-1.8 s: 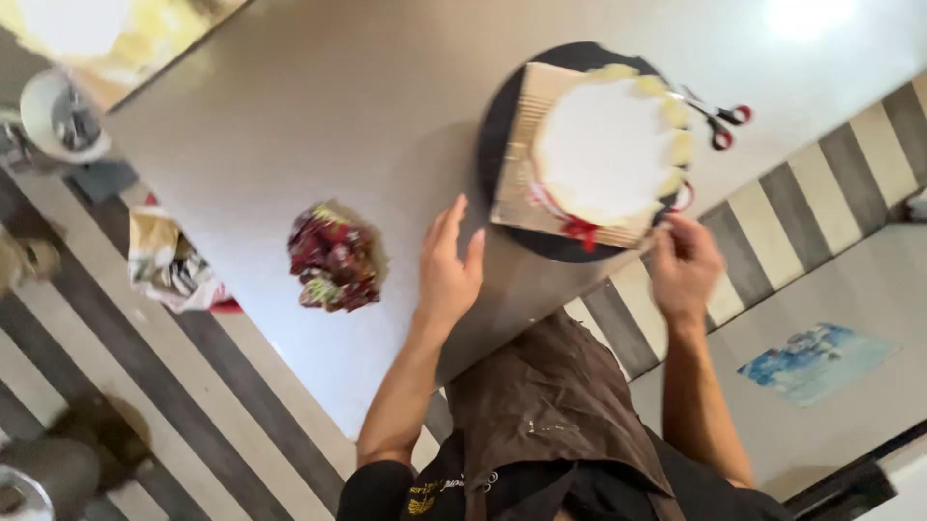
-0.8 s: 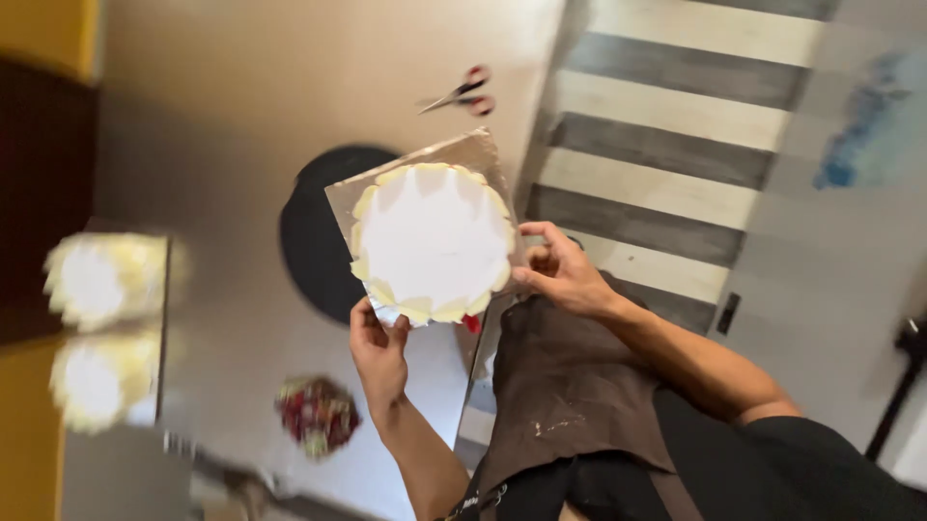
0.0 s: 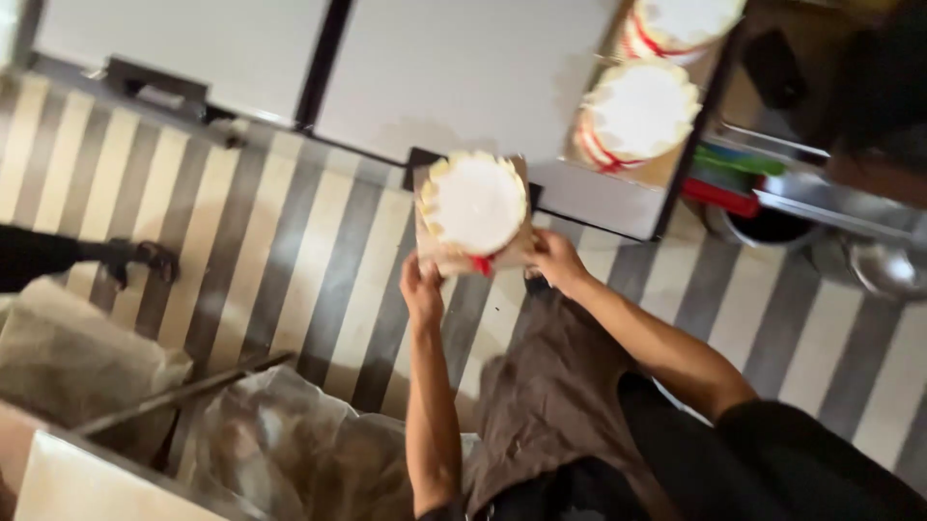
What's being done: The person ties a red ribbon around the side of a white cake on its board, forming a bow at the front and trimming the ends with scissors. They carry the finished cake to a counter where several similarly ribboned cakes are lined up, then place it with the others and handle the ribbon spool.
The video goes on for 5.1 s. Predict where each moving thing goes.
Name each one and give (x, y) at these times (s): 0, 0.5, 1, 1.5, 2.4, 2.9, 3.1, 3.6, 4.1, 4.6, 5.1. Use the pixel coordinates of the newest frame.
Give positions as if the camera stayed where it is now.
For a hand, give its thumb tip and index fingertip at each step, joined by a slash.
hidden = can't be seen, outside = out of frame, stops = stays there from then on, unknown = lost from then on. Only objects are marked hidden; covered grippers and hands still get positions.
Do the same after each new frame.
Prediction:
white cake with red bow on board: (474, 207) (498, 50) outside outside outside outside outside hidden hidden hidden hidden
left hand: (434, 265)/(426, 251) (449, 98)/(443, 79) (507, 24)/outside (500, 33)/outside (463, 250)/(459, 246) (464, 295)/(460, 294) (463, 350)/(461, 349) outside outside outside outside
right hand: (524, 255)/(523, 233) (588, 234)/(586, 230) (604, 249)/(608, 248) (652, 238)/(655, 237) (551, 162)/(547, 171) (512, 243)/(516, 244) (481, 228)/(485, 227) (385, 398)/(388, 405) outside outside outside

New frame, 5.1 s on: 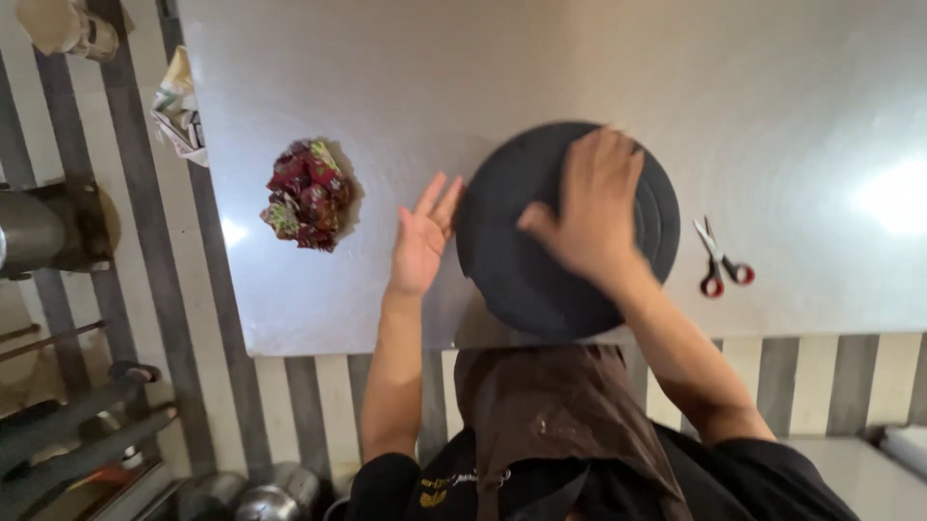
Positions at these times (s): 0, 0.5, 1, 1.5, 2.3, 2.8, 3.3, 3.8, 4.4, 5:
white cake on gold board: hidden hidden outside outside (557, 223) (568, 228) stops
red ribbon spool: (630, 313) (630, 313) (630, 313) (630, 313) (630, 313) (658, 316) (695, 322) (691, 294) (673, 305) (673, 305)
length of red ribbon: hidden hidden hidden hidden hidden hidden (676, 321) (668, 307) (668, 295) (505, 157)
left hand: (391, 205)/(439, 170) (386, 30)/outside outside (431, 34)/(421, 33) (496, 292)/(470, 281) (657, 350)/(675, 317) (670, 341)/(679, 296) (669, 324)/(669, 302) (507, 341)/(524, 331) (441, 169)/(437, 170)
right hand: (508, 223)/(539, 149) outside outside (553, 6)/outside (633, 289)/(642, 270) (646, 329)/(659, 298) (692, 338)/(703, 306) (671, 310)/(703, 267) (754, 268)/(727, 249) (679, 175)/(662, 168)

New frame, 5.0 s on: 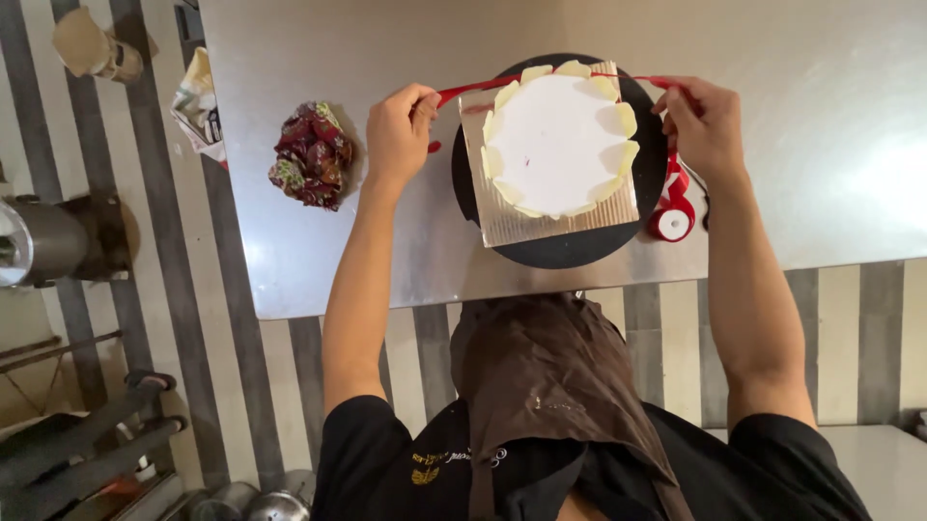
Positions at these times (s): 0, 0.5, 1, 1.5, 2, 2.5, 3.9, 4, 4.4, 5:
length of red ribbon: (500, 82) (651, 147) (656, 159) (651, 171) (649, 177) (638, 200) (589, 246) (587, 240) (584, 233) (564, 235)
left hand: (438, 92)/(434, 98) (477, 199)/(477, 196) (505, 218)/(502, 216) (518, 238)/(515, 236) (526, 256)/(524, 249) (563, 237)/(554, 240) (575, 243)/(578, 245) (575, 240)/(579, 248) (575, 234)/(577, 247) (575, 253)/(561, 228)
right hand: (669, 92)/(653, 89) (660, 174)/(652, 176) (669, 183)/(667, 172) (654, 199)/(655, 192) (657, 202)/(656, 193) (639, 230)/(641, 217) (599, 258)/(603, 252) (594, 261)/(597, 255) (582, 278)/(580, 269) (585, 247)/(581, 237)

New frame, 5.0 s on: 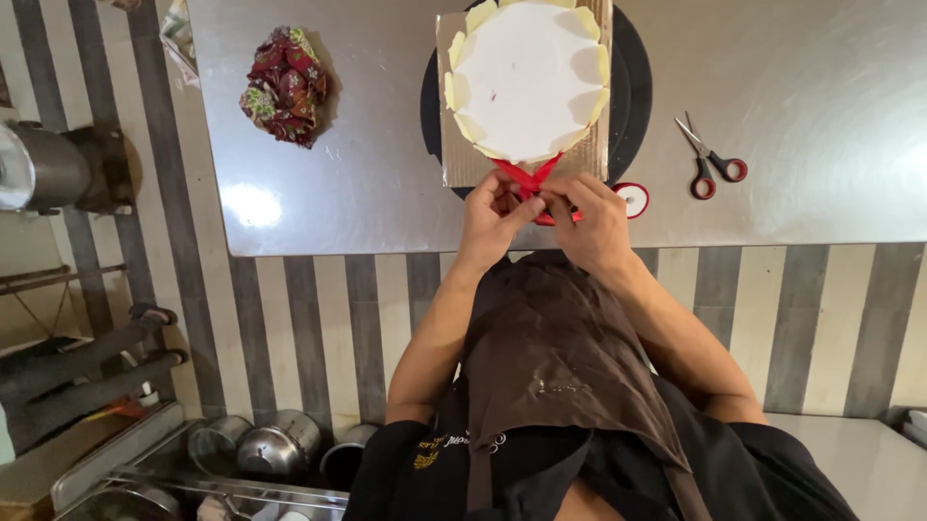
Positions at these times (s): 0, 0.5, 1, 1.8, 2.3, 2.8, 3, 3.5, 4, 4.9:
length of red ribbon: (530, 181) (529, 185) (528, 179) (528, 172) (518, 172) (535, 162) (534, 166) (533, 173) (522, 171) (509, 167)
left hand: (540, 201)/(530, 175) (533, 205)/(521, 174) (523, 189)/(525, 188) (526, 173)/(527, 187) (523, 180)/(525, 179) (508, 168)/(505, 168) (515, 172)/(508, 167) (523, 193)/(529, 175) (506, 184)/(503, 172) (492, 173)/(488, 164)
right hand: (550, 195)/(545, 182) (551, 201)/(553, 196) (553, 197)/(556, 196) (545, 174)/(554, 179) (531, 175)/(539, 166) (563, 163)/(569, 164) (561, 171)/(568, 168) (550, 194)/(543, 180) (536, 178)/(532, 168) (542, 177)/(528, 176)

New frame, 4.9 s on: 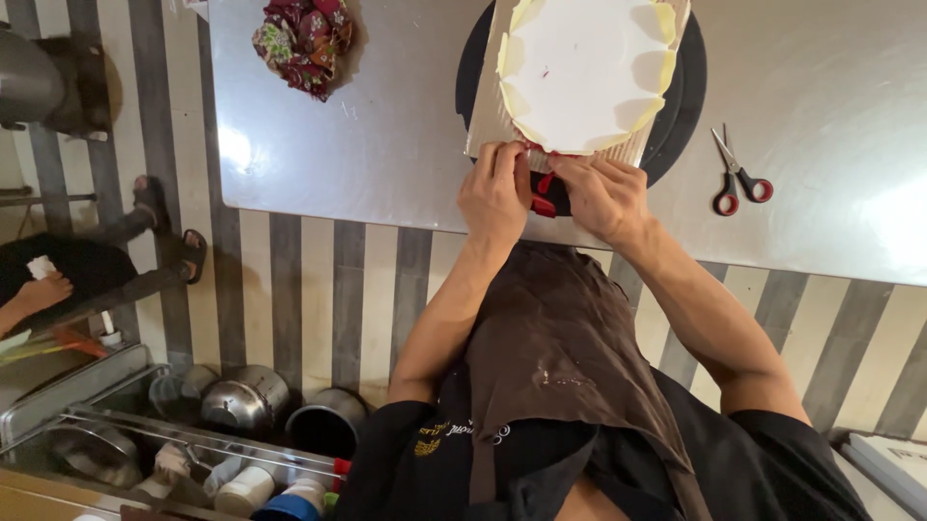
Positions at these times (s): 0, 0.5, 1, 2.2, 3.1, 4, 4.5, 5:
length of red ribbon: (542, 153) (551, 164) (565, 162) (582, 163) (571, 167) (580, 163) (582, 170) (588, 170)
left hand: (521, 156)/(519, 147) (538, 161)/(537, 156) (557, 167)/(559, 160) (567, 184)/(570, 176) (562, 171)/(559, 167) (573, 175)/(575, 166) (568, 169)/(567, 161) (545, 178)/(533, 169)
right hand: (574, 170)/(562, 166) (576, 166)/(569, 169) (581, 172)/(578, 172) (590, 181)/(589, 169) (587, 169)/(594, 167) (587, 171)/(611, 174) (599, 166)/(629, 180) (613, 165)/(636, 171)

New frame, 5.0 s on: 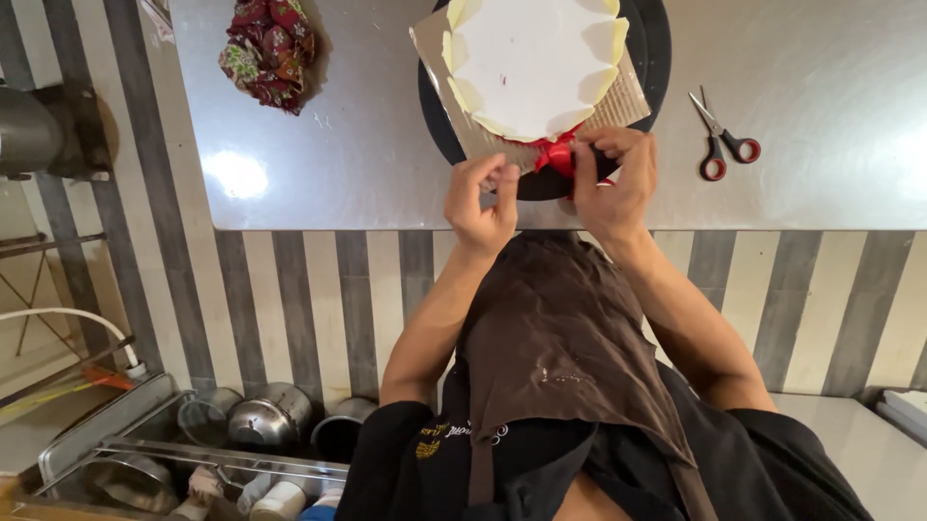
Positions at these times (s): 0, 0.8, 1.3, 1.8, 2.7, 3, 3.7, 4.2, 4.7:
length of red ribbon: (556, 152) (558, 155) (547, 161) (555, 156) (547, 155) (540, 155) (541, 158) (544, 158) (531, 148)
left hand: (513, 165)/(499, 157) (547, 174)/(533, 159) (540, 157)/(536, 159) (553, 160)/(548, 159) (546, 166)/(541, 161) (543, 168)/(538, 165) (539, 170)/(534, 167) (533, 192)/(536, 164) (504, 161)/(509, 150)
right hand: (581, 144)/(603, 147) (562, 178)/(570, 182) (531, 237)/(542, 233) (562, 179)/(564, 173) (570, 144)/(574, 144) (558, 147)/(553, 140) (573, 153)/(581, 153) (555, 163)/(555, 174) (568, 151)/(574, 149)

